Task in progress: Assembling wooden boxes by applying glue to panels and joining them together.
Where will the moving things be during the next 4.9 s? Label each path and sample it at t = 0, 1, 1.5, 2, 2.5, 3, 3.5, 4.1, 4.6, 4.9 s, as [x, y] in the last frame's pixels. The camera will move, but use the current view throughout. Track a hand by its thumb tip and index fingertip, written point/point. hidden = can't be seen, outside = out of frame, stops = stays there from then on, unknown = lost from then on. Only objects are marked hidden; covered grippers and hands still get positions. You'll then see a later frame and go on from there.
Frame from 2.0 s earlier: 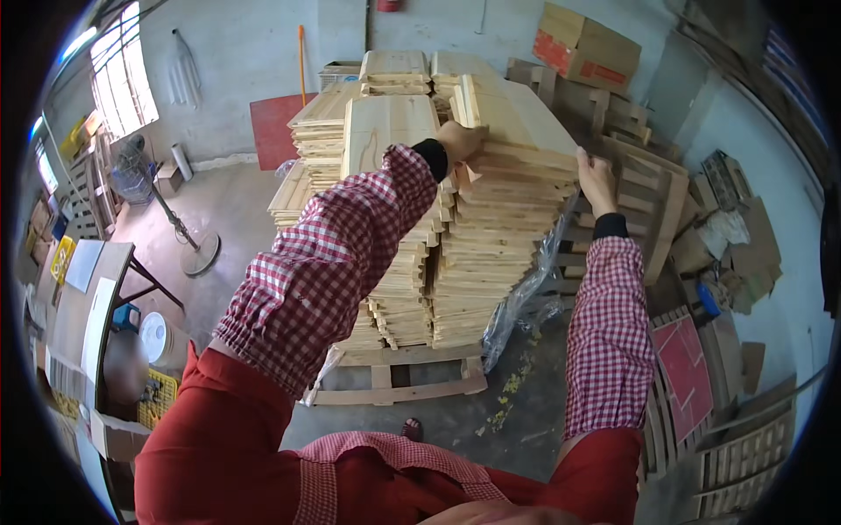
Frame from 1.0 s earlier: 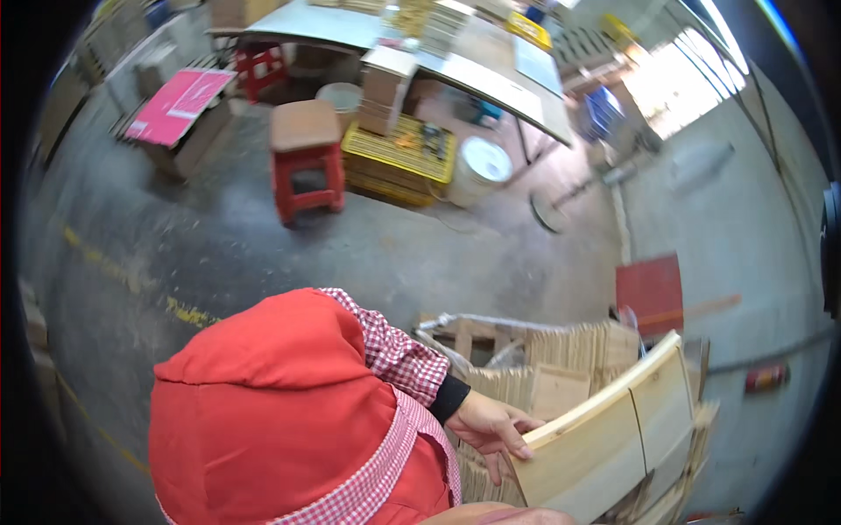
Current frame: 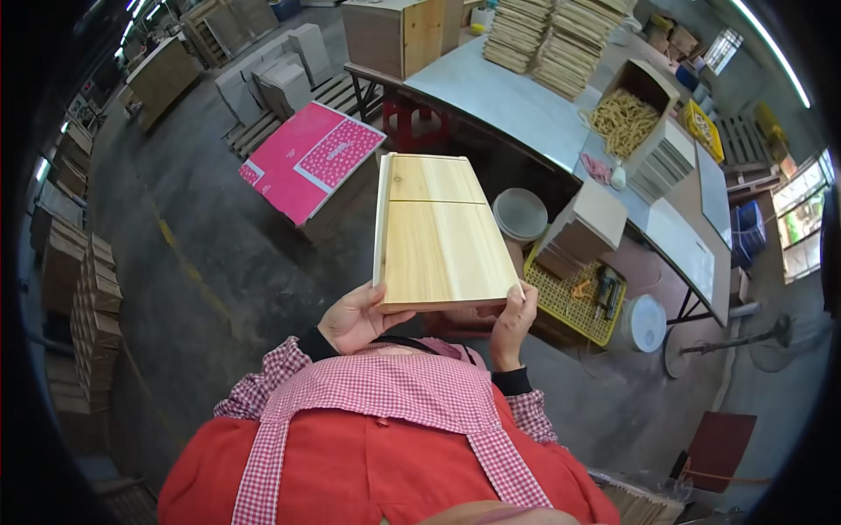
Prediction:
grooved wooden panel with dark knots: hidden hidden hidden [511, 105] [525, 131] [520, 131] [495, 99] [503, 131] [505, 120] [508, 120]
plain grooved wooden panel: [440, 230] [502, 135] [501, 135] [483, 81] [494, 129] [481, 125] [509, 120] [482, 167] [498, 152] [502, 151]
left hand: [381, 284]/[404, 276] [465, 134]/[472, 139] [465, 150]/[460, 147] [477, 108]/[472, 112] [482, 139]/[487, 147] [466, 133]/[467, 139] [466, 108]/[473, 99] [455, 96]/[457, 93] [472, 98]/[479, 101] [475, 100]/[482, 98]
right hand: [517, 289]/[513, 284] [517, 163]/[515, 167] [512, 163]/[520, 172] [465, 78]/[472, 76] [523, 147]/[531, 150] [494, 144]/[502, 160] [523, 119]/[518, 131] [523, 139]/[518, 155] [533, 130]/[528, 153] [536, 130]/[532, 154]

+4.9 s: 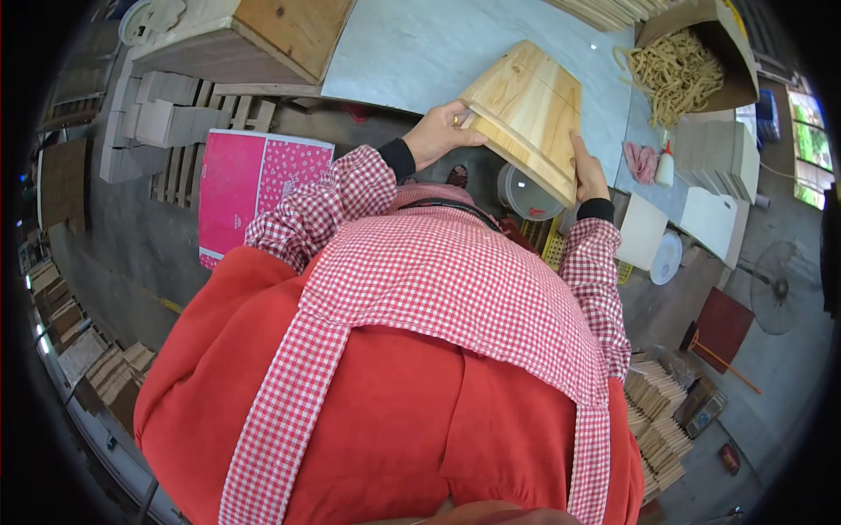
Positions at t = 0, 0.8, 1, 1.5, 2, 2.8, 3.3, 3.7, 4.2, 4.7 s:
grooved wooden panel with dark knots: [528, 112] [600, 122] [593, 121] [521, 90] [476, 82] [459, 86] [476, 97] [483, 90] [508, 83] [480, 87]
plain grooved wooden panel: [523, 163] [544, 205] [544, 197] [495, 158] [542, 117] stops
red plastic stool with brown seat: [515, 234] hidden hidden hidden [513, 277] [461, 315] hidden hidden hidden hidden
left hand: [483, 135]/[488, 107] [522, 153]/[535, 124] [529, 142]/[538, 120] [459, 111]/[459, 109] [437, 120]/[439, 141] [441, 136]/[445, 168] [453, 142]/[450, 167] [452, 132]/[451, 158] [475, 128]/[480, 142] [469, 136]/[474, 139]
right hand: [575, 132]/[563, 153] [622, 189]/[612, 199] [617, 175]/[609, 187] [558, 131]/[558, 139] [511, 262]/[525, 262] [478, 284]/[488, 289] [455, 273]/[462, 277] [468, 258]/[470, 260] [576, 105]/[580, 100] [527, 42]/[539, 36]

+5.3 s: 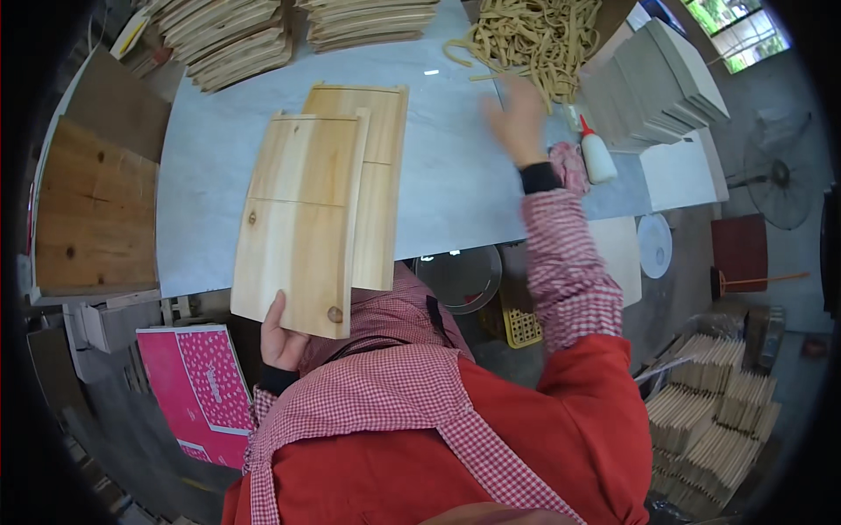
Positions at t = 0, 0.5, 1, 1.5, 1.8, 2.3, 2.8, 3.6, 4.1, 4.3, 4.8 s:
grooved wooden panel with dark knots: [302, 220] [299, 216] [292, 224] [292, 224] [295, 224] [289, 226] [286, 232] [282, 243] [285, 238] [286, 239] [293, 230]
white glue bottle with red nozzle: [597, 154] [603, 137] [374, 80] [357, 71] [387, 71] [384, 81] [311, 99] [276, 182] [318, 198] [356, 205] [424, 156]
right hand: [485, 104]/[501, 86] [590, 143]/[617, 148] [394, 71]/[414, 67] [365, 67]/[392, 49] [395, 69]/[420, 49] [404, 72]/[424, 72] [322, 91]/[352, 72] [293, 169]/[319, 142] [351, 180]/[368, 149] [389, 188]/[408, 158] [455, 138]/[460, 143]

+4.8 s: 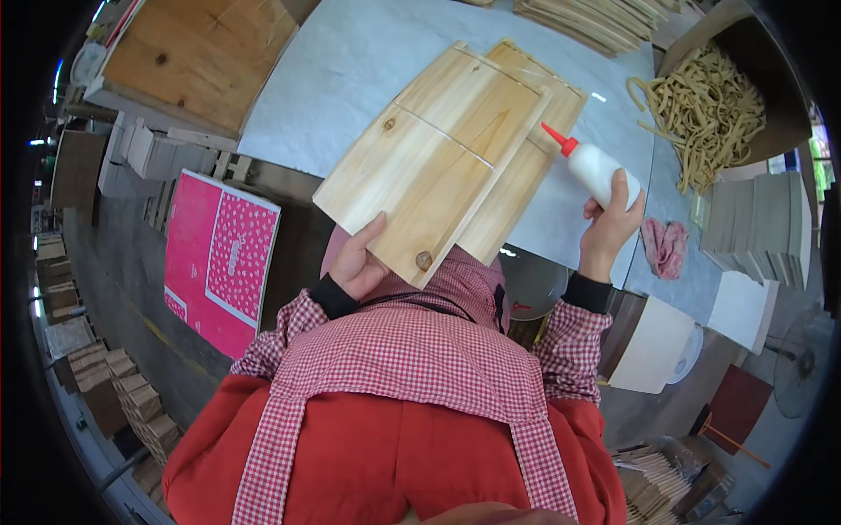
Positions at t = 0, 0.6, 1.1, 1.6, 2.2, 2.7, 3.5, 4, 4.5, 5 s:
grooved wooden panel with dark knots: [431, 160] [431, 162] [432, 147] [425, 139] [321, 103] [309, 107] stops
plain grooved wooden panel: [523, 164] [523, 164] [523, 164] [523, 164] [523, 164] [480, 152] [479, 152] [483, 148] [484, 140] [479, 139]
white glue bottle with red nozzle: [599, 172] [596, 139] [541, 206] [514, 230] [570, 213] [569, 119] [582, 156] [617, 191] [637, 119] [618, 156]
left hand: [384, 219]/[394, 202] [376, 218]/[385, 204] [374, 185]/[393, 179] [379, 176]/[394, 170] [277, 149]/[291, 143] [416, 201]/[434, 217] [429, 201]/[445, 209] [416, 190]/[436, 194] [408, 188]/[430, 186] [409, 179]/[431, 176]
right hand: [618, 171]/[614, 176] [615, 132]/[612, 143] [559, 197]/[564, 198] [526, 228]/[535, 220] [605, 224]/[589, 209] [591, 116]/[592, 121] [584, 152]/[607, 146] [635, 187]/[633, 191] [657, 117]/[652, 127] [639, 148]/[636, 155]

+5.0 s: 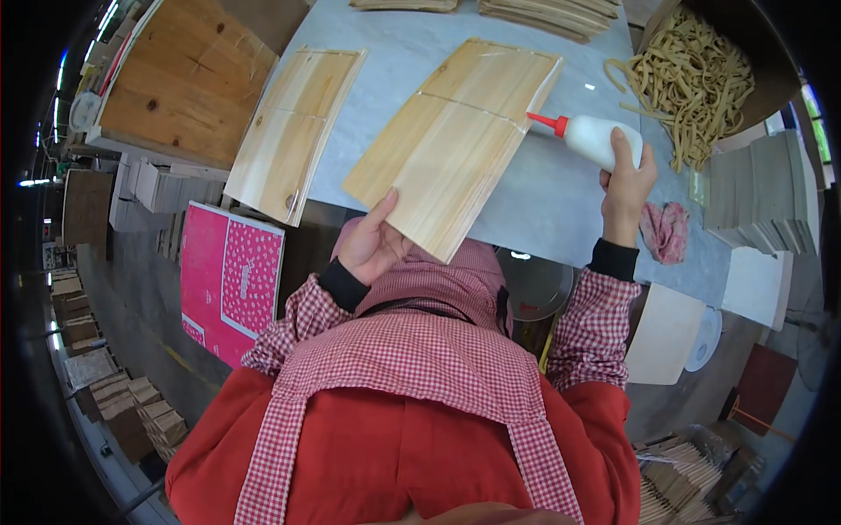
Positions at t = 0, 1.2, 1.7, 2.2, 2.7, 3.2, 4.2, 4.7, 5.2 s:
plain grooved wooden panel: [453, 144] [450, 116] hidden hidden hidden hidden hidden hidden hidden
white glue bottle with red nozzle: [599, 140] [641, 243] [692, 258] [691, 230] [660, 191] [654, 173] [640, 175] [564, 70] [640, 97]
streaked wooden panel with diagonal brace: hidden hidden hidden hidden hidden hidden [478, 162] [479, 164] [345, 143]
left hand: [390, 192]/[414, 186] [384, 209]/[404, 182] unknown
right hand: [618, 129]/[619, 137] [666, 274]/[658, 245] [711, 298]/[692, 250] [714, 261]/[686, 227] [677, 212]/[680, 200] [681, 198]/[664, 180] [671, 200]/[651, 176] [580, 59]/[584, 60] [677, 114]/[661, 92]

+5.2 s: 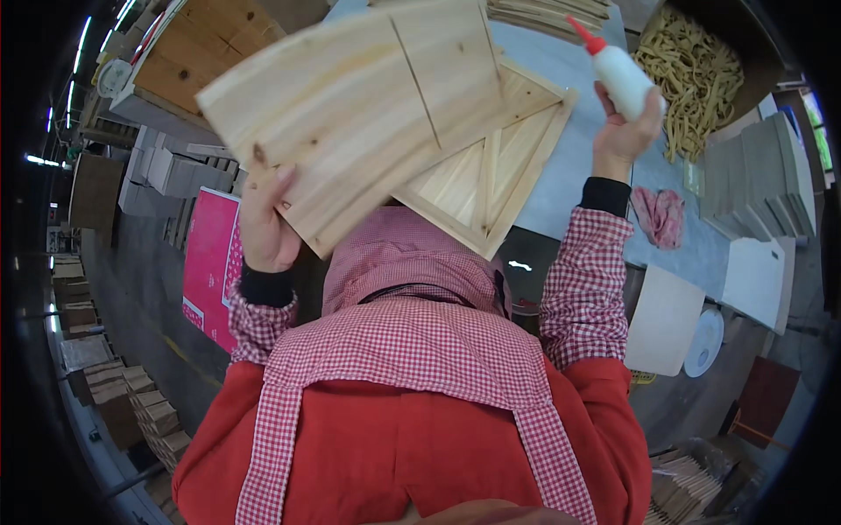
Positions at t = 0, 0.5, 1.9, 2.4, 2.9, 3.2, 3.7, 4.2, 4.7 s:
white glue bottle with red nozzle: [624, 81] [670, 152] [499, 64] [574, 97] [457, 117] [516, 144] [581, 171] [589, 108] [561, 163]
streaked wooden panel with diagonal brace: [355, 118] [440, 156] [438, 177] [434, 178] [429, 179] [433, 178] [432, 171] [433, 169] [428, 148]
left hand: [296, 171]/[301, 140] [417, 238]/[446, 224] [404, 238]/[416, 228] unknown
right hand: [658, 93]/[644, 78] [702, 178]/[684, 149] [500, 56]/[525, 48] [571, 89]/[592, 81] [455, 109]/[479, 96] [516, 138]/[537, 121] [599, 163]/[603, 160] [606, 101]/[609, 111] [579, 149]/[581, 151]

